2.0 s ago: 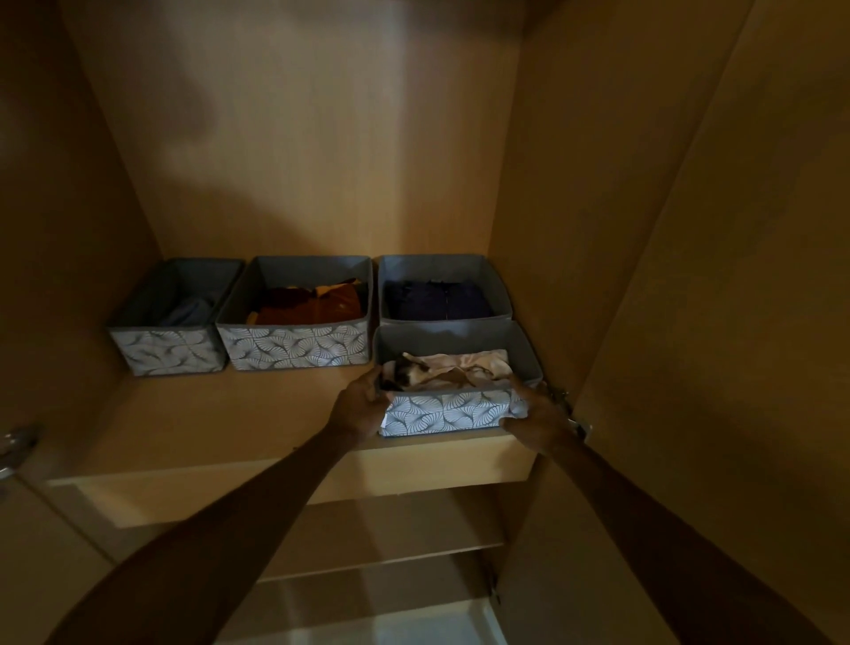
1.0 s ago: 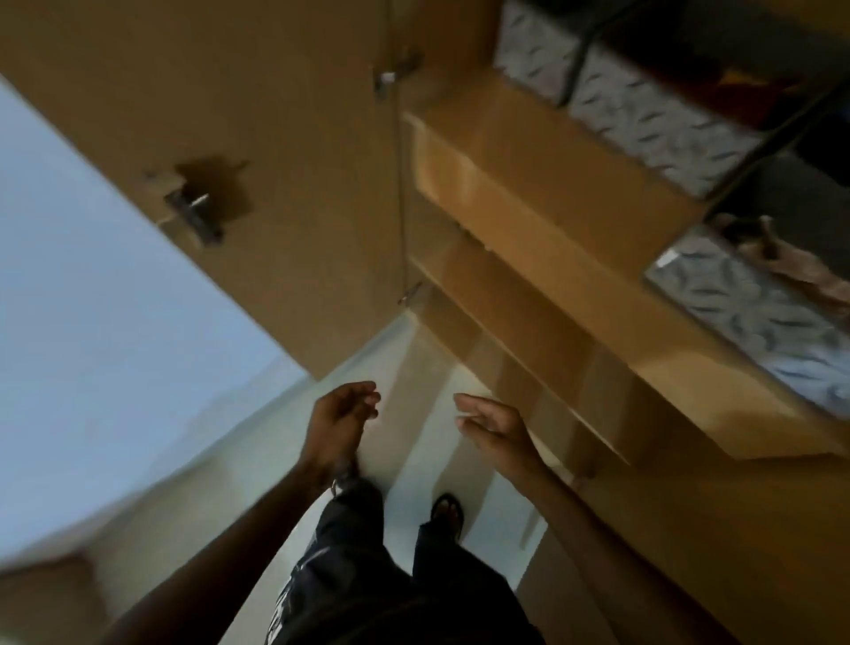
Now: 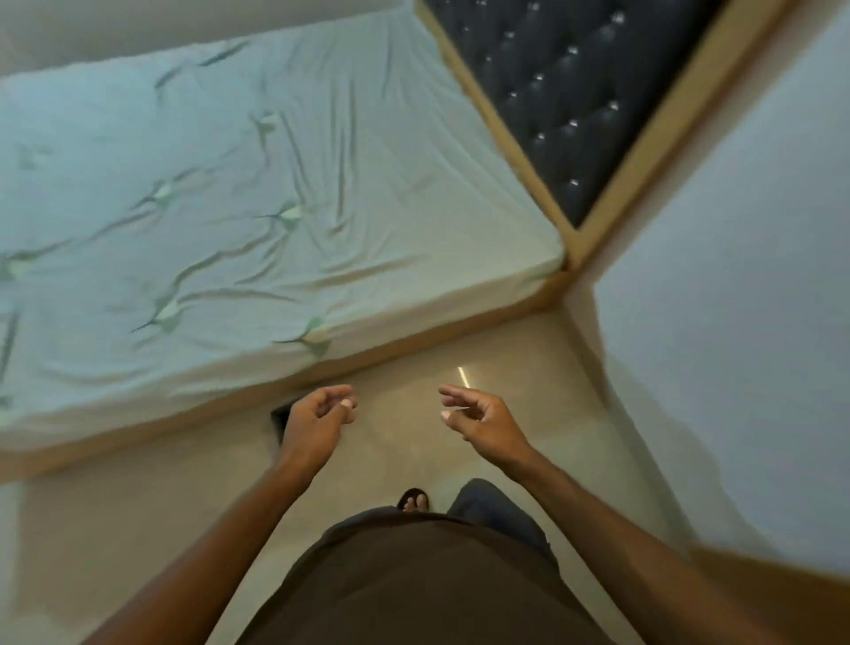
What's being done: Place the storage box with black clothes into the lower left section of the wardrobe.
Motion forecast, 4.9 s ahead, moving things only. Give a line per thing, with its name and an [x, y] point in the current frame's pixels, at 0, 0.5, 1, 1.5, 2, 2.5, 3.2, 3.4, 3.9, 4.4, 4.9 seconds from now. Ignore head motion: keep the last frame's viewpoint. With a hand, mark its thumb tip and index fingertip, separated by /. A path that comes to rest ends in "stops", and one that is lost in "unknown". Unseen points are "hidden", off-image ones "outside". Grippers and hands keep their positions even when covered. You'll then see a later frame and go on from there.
small storage box with black and grey clothes: [283, 420] [283, 420] [283, 420] [300, 423] [319, 429] [315, 420] [410, 432] [503, 475] [780, 601] outside outside
left hand: [347, 403]/[350, 391] [233, 404]/[234, 397] [276, 432]/[276, 432] [303, 441]/[302, 449] [308, 440]/[301, 443] [302, 433]/[300, 437] [364, 427]/[373, 423] [465, 457]/[473, 450] [749, 530]/[745, 532] outside outside
right hand: [442, 413]/[438, 387] [298, 369]/[288, 357] [311, 405]/[307, 401] [324, 425]/[322, 421] [334, 433]/[341, 421] [340, 422]/[344, 424] [441, 477]/[450, 447] [528, 533]/[540, 506] outside outside unknown

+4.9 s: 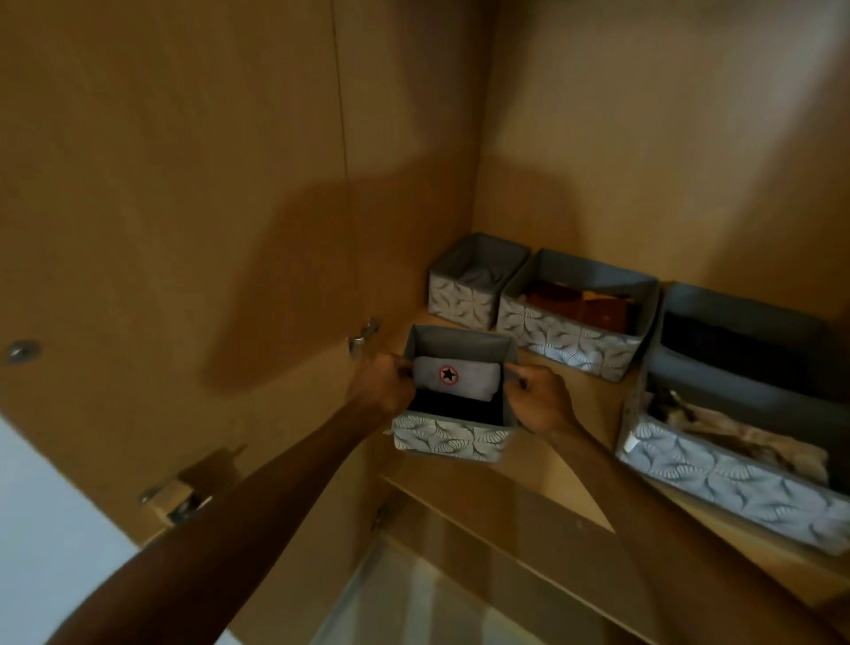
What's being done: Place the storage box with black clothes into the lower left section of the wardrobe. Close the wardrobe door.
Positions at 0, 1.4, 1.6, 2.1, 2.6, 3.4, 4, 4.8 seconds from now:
small storage box with black and grey clothes: [456, 394] [436, 327] stops
left hand: [401, 383]/[417, 386] [406, 360]/[412, 315] [405, 363]/[408, 313] [424, 352]/[423, 340] [402, 494]/[404, 479] outside unknown
right hand: [511, 384]/[497, 371] [446, 343]/[447, 324] [446, 344]/[447, 324] [462, 360]/[464, 339] [479, 491]/[477, 470] outside unknown

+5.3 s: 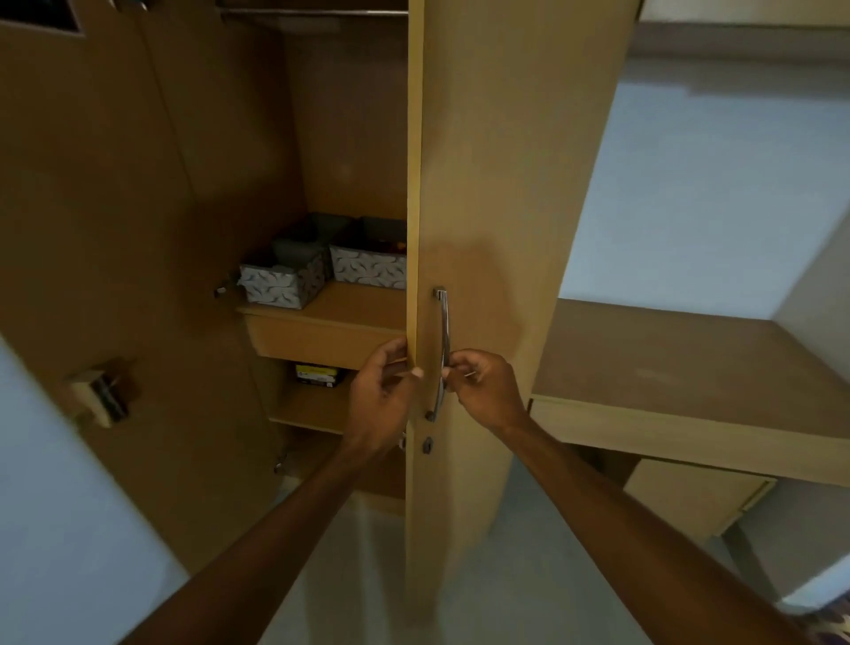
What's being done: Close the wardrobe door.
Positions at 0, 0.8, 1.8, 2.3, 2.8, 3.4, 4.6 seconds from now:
wooden wardrobe door with handle and keyhole: [489, 279] [465, 230] [471, 208] [454, 205] stops
wooden wardrobe door with handle and inner latch: [120, 279] [120, 279] [120, 279] [120, 279] [120, 279] [77, 237] [270, 217]
left hand: [419, 369]/[412, 339] [344, 264]/[366, 264] [356, 235]/[376, 238] [349, 282]/[347, 275] [170, 372]/[167, 362] outside [279, 280]/[282, 280]
right hand: [441, 370]/[438, 368] [372, 298]/[376, 305] [378, 265]/[379, 271] [378, 292]/[375, 290] [250, 349]/[249, 338] [72, 319]/[81, 302] [291, 270]/[307, 248]

